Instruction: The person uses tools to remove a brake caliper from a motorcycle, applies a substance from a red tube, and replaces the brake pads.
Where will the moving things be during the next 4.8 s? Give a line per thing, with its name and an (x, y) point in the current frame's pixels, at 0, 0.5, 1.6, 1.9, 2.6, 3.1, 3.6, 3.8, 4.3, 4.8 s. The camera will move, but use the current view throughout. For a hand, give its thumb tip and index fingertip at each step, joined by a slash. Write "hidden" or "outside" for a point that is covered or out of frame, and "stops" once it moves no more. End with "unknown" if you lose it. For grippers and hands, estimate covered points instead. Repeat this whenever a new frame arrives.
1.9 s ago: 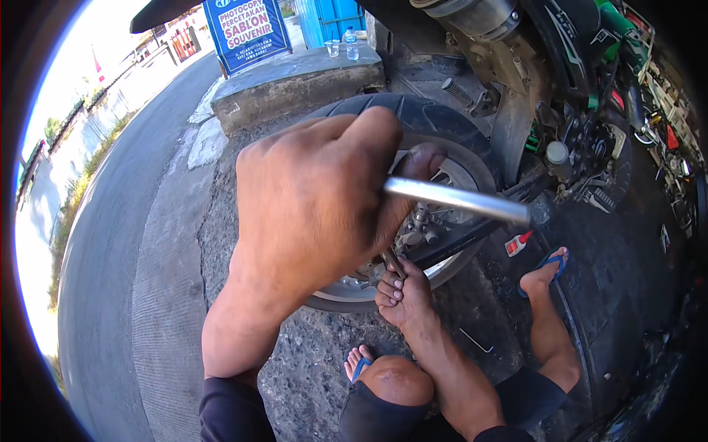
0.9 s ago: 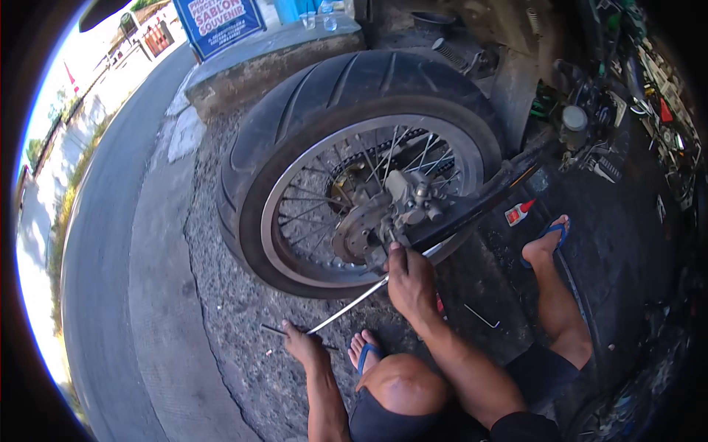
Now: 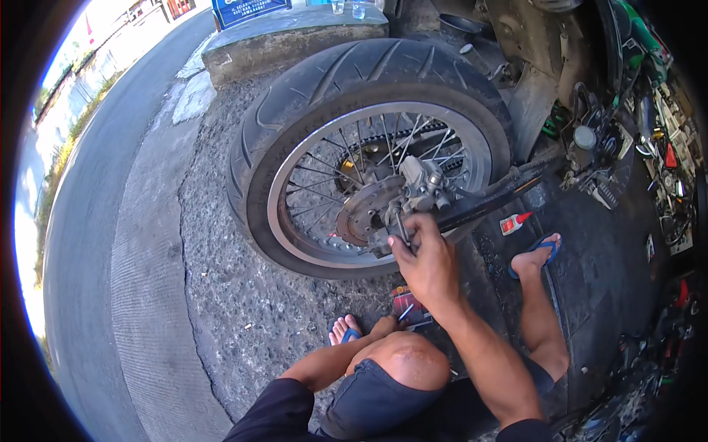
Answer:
short L-shaped hex key: (403, 231) (411, 237) (409, 246) (410, 246) (413, 244) (410, 242) (410, 243) (404, 233) (401, 231) (452, 205)
left hand: (407, 320)/(397, 323) (394, 242)/(399, 222) (399, 240)/(406, 221) (398, 236)/(404, 219) (399, 232)/(403, 218) (396, 232)/(400, 220) (398, 233)/(400, 220) (395, 233)/(395, 218) (395, 226)/(394, 207) (399, 220)/(396, 211)
right hand: (393, 240)/(412, 221) (426, 250)/(420, 235) (409, 244)/(417, 262) (423, 246)/(423, 241) (424, 231)/(408, 249) (422, 240)/(410, 252) (418, 241)/(422, 240) (403, 249)/(400, 254) (405, 243)/(405, 250) (460, 217)/(451, 230)

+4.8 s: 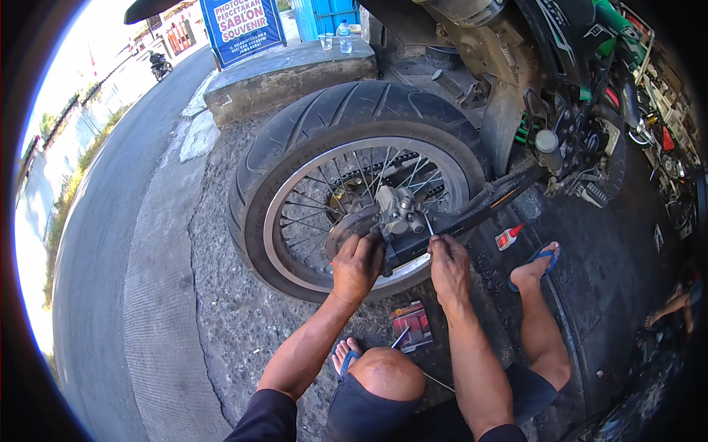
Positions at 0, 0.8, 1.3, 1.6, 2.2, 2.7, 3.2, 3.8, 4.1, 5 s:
T-handle socket wrench: (400, 338) (400, 338) (400, 338) (400, 338) (400, 338) (400, 338) (400, 338) (407, 362) (404, 363) (326, 276)
short L-shaped hex key: (429, 227) (420, 238) (419, 236) (421, 234) (412, 232) (401, 227) (411, 224) stops
left hand: (380, 245)/(376, 237) (417, 240)/(428, 218) (424, 234)/(429, 221) (424, 235)/(429, 222) (423, 233)/(429, 221) (407, 238)/(420, 215) (369, 333)/(368, 328) (385, 348)/(380, 344) (390, 351)/(389, 347) (222, 268)/(241, 289)
right hand: (437, 237)/(432, 250) (433, 225)/(428, 243) (439, 232)/(438, 262) (439, 226)/(445, 260) (435, 227)/(444, 260) (426, 236)/(430, 245) (435, 234)/(425, 248) (440, 238)/(426, 254) (412, 373)/(419, 367) (437, 237)/(421, 249)

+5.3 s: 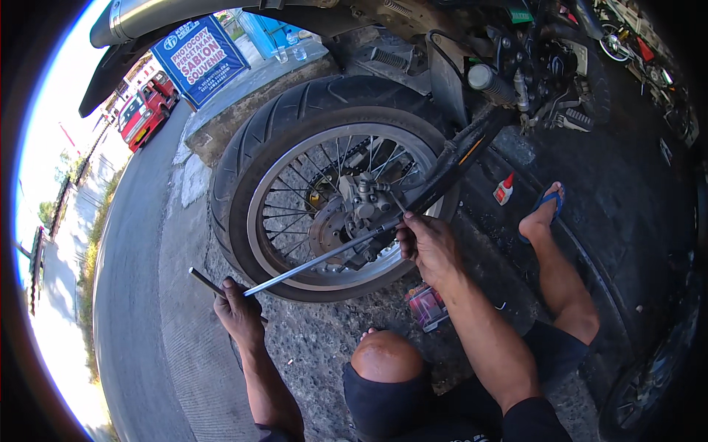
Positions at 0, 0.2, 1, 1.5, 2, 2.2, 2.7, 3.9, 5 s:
T-handle socket wrench: (304, 266) (304, 260) (405, 273) (491, 192) (199, 259) (252, 300) (357, 324) (452, 369) (452, 369)
short L-shaped hex key: (398, 204) (397, 205) (397, 212) (407, 207) (399, 186) (403, 197) (417, 204) (409, 197) (410, 198)
left hand: (224, 278)/(245, 296) (218, 270)/(238, 288) (395, 298)/(416, 305) (409, 302)/(416, 307) (228, 329)/(198, 310) (242, 279)/(247, 268) (325, 310)/(334, 327) (370, 239)/(348, 209) (381, 211)/(369, 172)
right hand: (408, 213)/(399, 225) (407, 213)/(399, 226) (413, 293)/(392, 310) (540, 165)/(528, 178) (253, 248)/(273, 236) (274, 289)/(286, 276) (397, 223)/(401, 227) (407, 207)/(399, 223) (399, 211)/(418, 207)

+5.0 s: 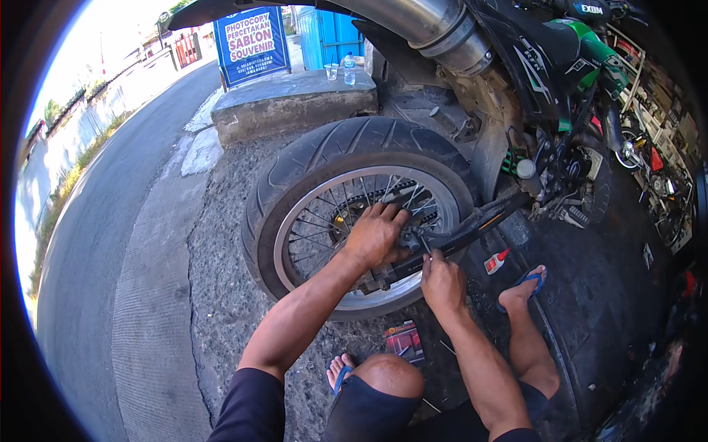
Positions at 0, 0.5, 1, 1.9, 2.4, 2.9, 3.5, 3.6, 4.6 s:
short L-shaped hex key: (426, 246) (430, 253) (428, 250) (429, 257) (433, 290) (427, 357) stops
grey brake caliper: (407, 236) (407, 236) (407, 236) (407, 236) (407, 236) (407, 236) (388, 234) (389, 235) (373, 236)
left hand: (402, 251)/(404, 214) (403, 251)/(405, 215) (403, 254)/(408, 208) (380, 270)/(369, 253) (380, 273)/(376, 268) (383, 289)/(379, 271) (396, 255)/(366, 230) (399, 255)/(368, 231) (376, 245)/(372, 233)
right hand: (418, 255)/(433, 257) (428, 265)/(430, 263) (426, 258)/(433, 247) (426, 258)/(430, 247) (434, 294)/(430, 283) (428, 350)/(427, 347) (376, 209)/(390, 219) (377, 211)/(391, 220) (372, 222)/(387, 203)

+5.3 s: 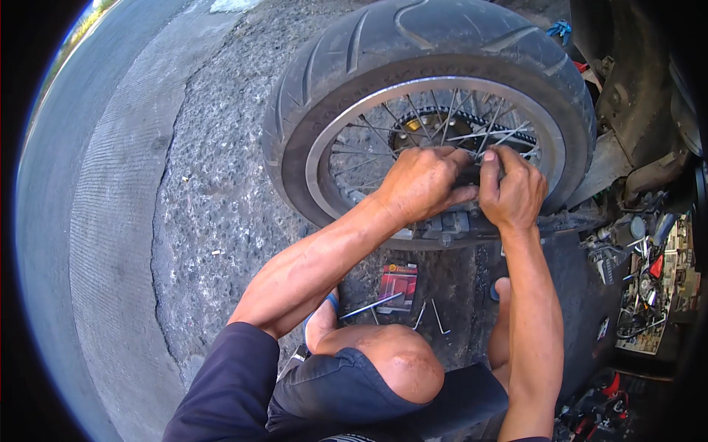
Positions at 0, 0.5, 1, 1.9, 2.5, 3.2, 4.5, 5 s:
grey brake caliper: (473, 179) (481, 179) (479, 171) (488, 182) (523, 197) (528, 269) (535, 272) (535, 271)
small white bottle with red nozzle: (517, 250) (517, 250) (517, 250) (517, 250) (517, 250) (517, 250) (514, 248) (613, 324)
left hand: (471, 196)/(462, 166) (480, 196)/(463, 160) (484, 192)/(458, 159) (471, 208)/(461, 156) (479, 203)/(463, 154) (537, 219)/(536, 241) (566, 269)/(535, 242) (558, 262)/(529, 239)
right hand: (492, 152)/(493, 154) (499, 132)/(494, 148) (499, 134)/(493, 147) (483, 159)/(490, 149) (521, 200)/(525, 167) (547, 297)/(557, 251) (501, 245)/(508, 250) (593, 337)/(610, 313)

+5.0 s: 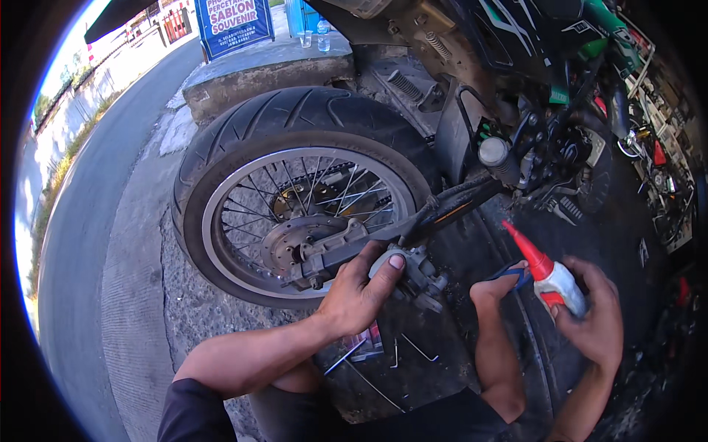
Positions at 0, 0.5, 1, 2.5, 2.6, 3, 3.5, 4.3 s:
small white bottle with red nozzle: (553, 282) (499, 308) (485, 301) (514, 295) (501, 296) (451, 281) (472, 248) (500, 254)
left hand: (399, 258)/(390, 247) (406, 257)/(389, 246) (409, 257)/(390, 243) (393, 245)/(384, 246) (398, 241)/(392, 247) (394, 245)/(386, 257) (396, 255)/(386, 253) (423, 257)/(392, 249)
right hand: (555, 305)/(562, 264) (532, 342)/(521, 291) (528, 335)/(516, 284) (525, 317)/(530, 278) (507, 304)/(512, 282) (447, 286)/(460, 280) (466, 252)/(479, 252) (444, 302)/(452, 267)

